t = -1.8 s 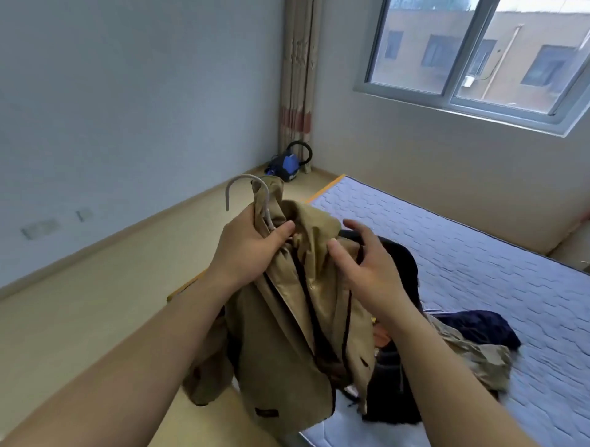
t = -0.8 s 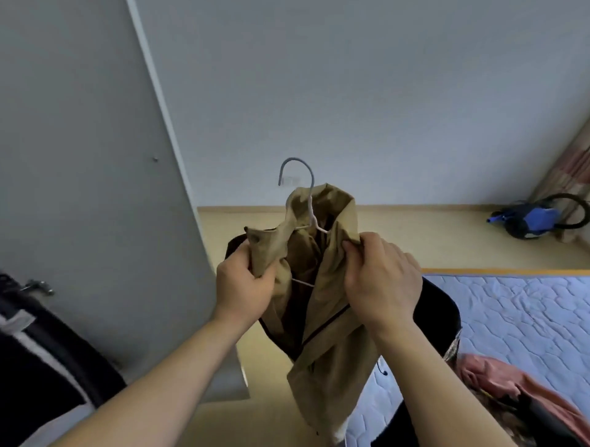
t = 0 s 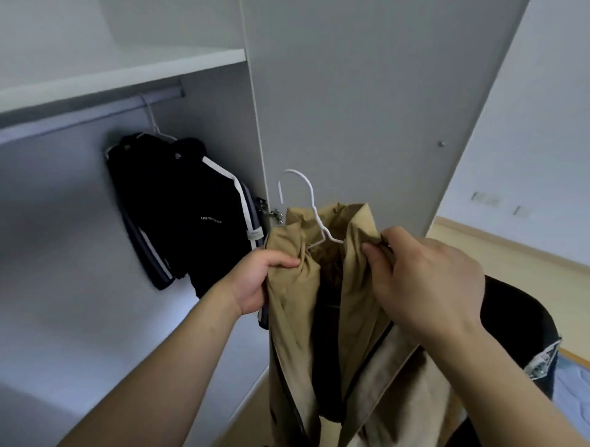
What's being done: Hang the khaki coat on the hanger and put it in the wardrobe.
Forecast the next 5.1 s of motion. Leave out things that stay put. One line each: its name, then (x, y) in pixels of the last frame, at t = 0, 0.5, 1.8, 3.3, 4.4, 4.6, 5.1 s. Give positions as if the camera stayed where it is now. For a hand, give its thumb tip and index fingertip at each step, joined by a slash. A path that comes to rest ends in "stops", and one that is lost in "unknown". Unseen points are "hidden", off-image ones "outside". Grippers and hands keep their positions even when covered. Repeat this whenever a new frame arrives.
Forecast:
khaki and black coat: (360, 336) (217, 286) (129, 239) (119, 243) (119, 237) (125, 249) (145, 241)
white wire hanger: (327, 247) (180, 220) (78, 172) (65, 179) (64, 184) stops
left hand: (293, 267)/(309, 264) (180, 231)/(186, 227) (65, 191)/(58, 197) (66, 204)/(52, 197) (138, 279)/(132, 267) (146, 276)/(144, 284) (164, 261)/(163, 264)
right hand: (372, 246)/(391, 263) (219, 213)/(231, 215) (118, 155)/(130, 163) (127, 188)/(133, 168) (129, 222)/(122, 217) (136, 225)/(135, 218) (185, 310)/(188, 312)

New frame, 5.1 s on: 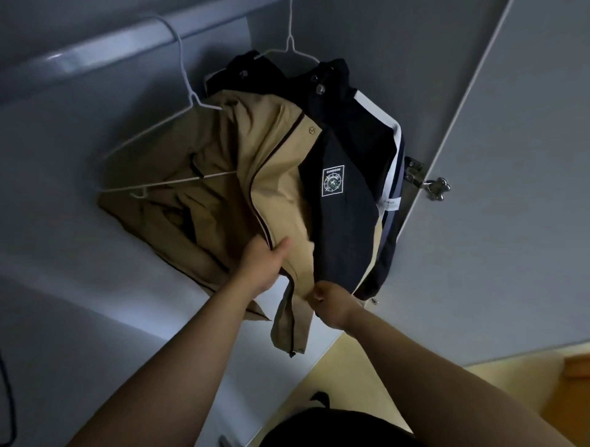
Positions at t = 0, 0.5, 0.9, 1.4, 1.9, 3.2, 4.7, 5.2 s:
khaki and black coat: (263, 207) (312, 330) (328, 330) (344, 309) (392, 253) (374, 304) (300, 255) (256, 254)
left hand: (291, 238)/(284, 239) (285, 243)/(293, 242) (291, 257)/(300, 250) (375, 287)/(379, 270) (344, 251)/(331, 237) (313, 280)/(291, 270) (234, 206)/(230, 211) (223, 216)/(222, 212)
right hand: (310, 297)/(310, 298) (278, 243)/(281, 262) (347, 295)/(357, 304) (353, 232)/(355, 241) (422, 162)/(413, 168) (363, 229)/(371, 231) (319, 173)/(324, 160) (184, 155)/(176, 148)

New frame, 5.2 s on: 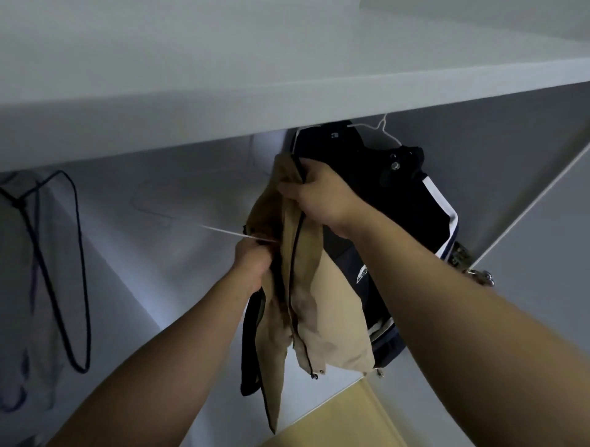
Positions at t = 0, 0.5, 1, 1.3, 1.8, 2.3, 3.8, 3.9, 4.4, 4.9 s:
khaki and black coat: (304, 286) (272, 303) (278, 308) (283, 293) (274, 259) (291, 268) (294, 254) (295, 256) (294, 259) (288, 254)
white wire hanger: (235, 198) (227, 200) (255, 199) (265, 194) (282, 186) (285, 182) stops
left hand: (282, 243)/(281, 239) (270, 252)/(272, 249) (209, 254)/(212, 244) (188, 238)/(177, 223) (166, 178)/(154, 178) (276, 228)/(264, 215) (260, 275)/(264, 268) (265, 282)/(270, 280) (292, 252)/(304, 258) (328, 340)/(285, 317)
right hand: (283, 189)/(279, 183) (266, 200)/(257, 184) (288, 182)/(273, 162) (297, 172)/(277, 159) (308, 170)/(288, 153) (325, 189)/(321, 156) (308, 285)/(317, 273) (308, 286)/(316, 273) (291, 293)/(295, 288) (293, 263)/(299, 257)

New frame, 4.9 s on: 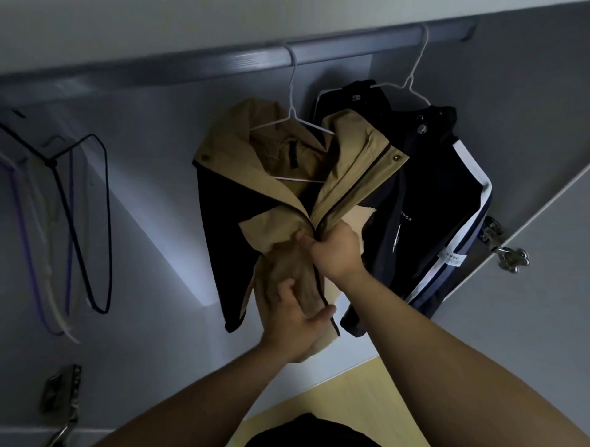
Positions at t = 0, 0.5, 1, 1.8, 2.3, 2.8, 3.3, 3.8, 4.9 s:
khaki and black coat: (300, 221) (302, 222) (305, 222) (314, 268) (320, 296) (315, 278) (302, 270) (292, 266) (302, 271)
left hand: (336, 307)/(297, 283) (305, 261)/(295, 246) (288, 231)/(300, 250) (328, 310)/(328, 308) (285, 342)/(303, 350) (337, 348)/(298, 353) (283, 301)/(280, 335) (313, 279)/(305, 317) (320, 270)/(318, 295)
right hand: (303, 230)/(311, 225) (316, 240)/(302, 254) (293, 316)/(295, 318) (318, 318)/(299, 317) (339, 281)/(319, 280) (345, 270)/(328, 269) (330, 345)/(331, 307) (334, 366)/(317, 400) (366, 360)/(344, 377)

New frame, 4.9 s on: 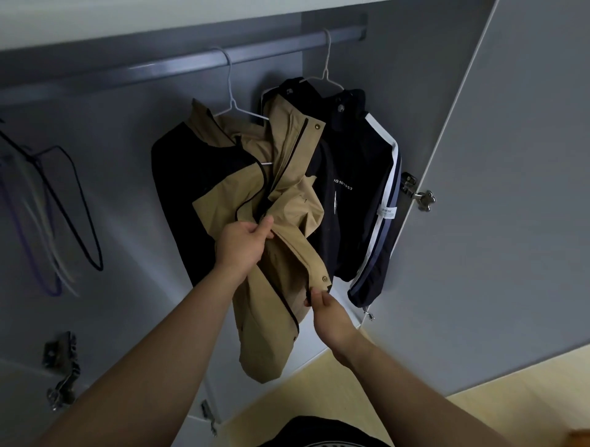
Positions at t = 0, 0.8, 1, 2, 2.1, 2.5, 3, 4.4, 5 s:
khaki and black coat: (258, 221) (252, 223) (252, 222) (253, 212) (253, 213) (250, 213) (252, 210) stops
left hand: (271, 215)/(273, 238) (249, 217)/(237, 201) (267, 243)/(241, 221) (276, 283)/(282, 284) (278, 282)/(284, 282) (280, 274)/(284, 273) (288, 274)/(285, 278) (295, 282)/(293, 288) (284, 301)/(284, 303)
right hand: (319, 284)/(305, 304) (304, 278)/(287, 289) (308, 270)/(290, 283) (302, 273)/(289, 286) (302, 277)/(290, 289) (296, 290)/(288, 294) (292, 293)/(287, 298) (296, 290)/(284, 294) (290, 307)/(287, 308)

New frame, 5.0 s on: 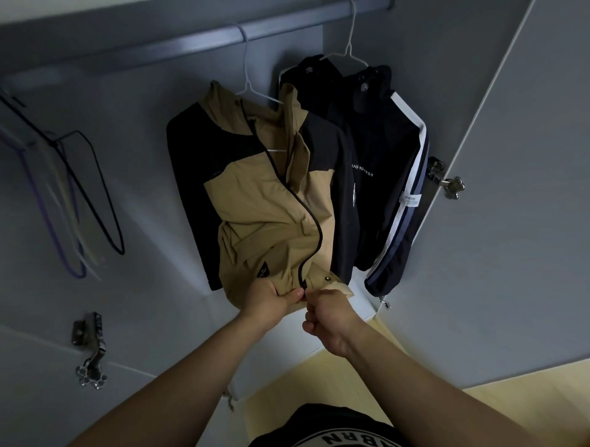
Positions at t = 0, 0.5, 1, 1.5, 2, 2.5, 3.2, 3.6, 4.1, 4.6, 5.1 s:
khaki and black coat: (267, 194) (264, 198) (267, 202) (275, 209) (273, 202) (273, 211) (272, 219) (274, 217) (274, 208) stops
left hand: (301, 289)/(301, 291) (286, 312)/(285, 316) (269, 335)/(273, 329) (260, 362)/(260, 356) (252, 356)/(251, 358) (303, 334)/(297, 337) (288, 328)/(286, 334) (298, 275)/(285, 289) (326, 295)/(321, 300) (308, 318)/(307, 324) (312, 335)/(305, 321)
right hand: (307, 295)/(304, 296) (296, 308)/(299, 319) (276, 313)/(287, 317) (291, 287)/(294, 291) (293, 271)/(297, 273) (304, 320)/(305, 322) (303, 326)/(308, 330) (298, 329)/(299, 336) (306, 335)/(304, 340) (307, 326)/(304, 336) (312, 317)/(315, 321)

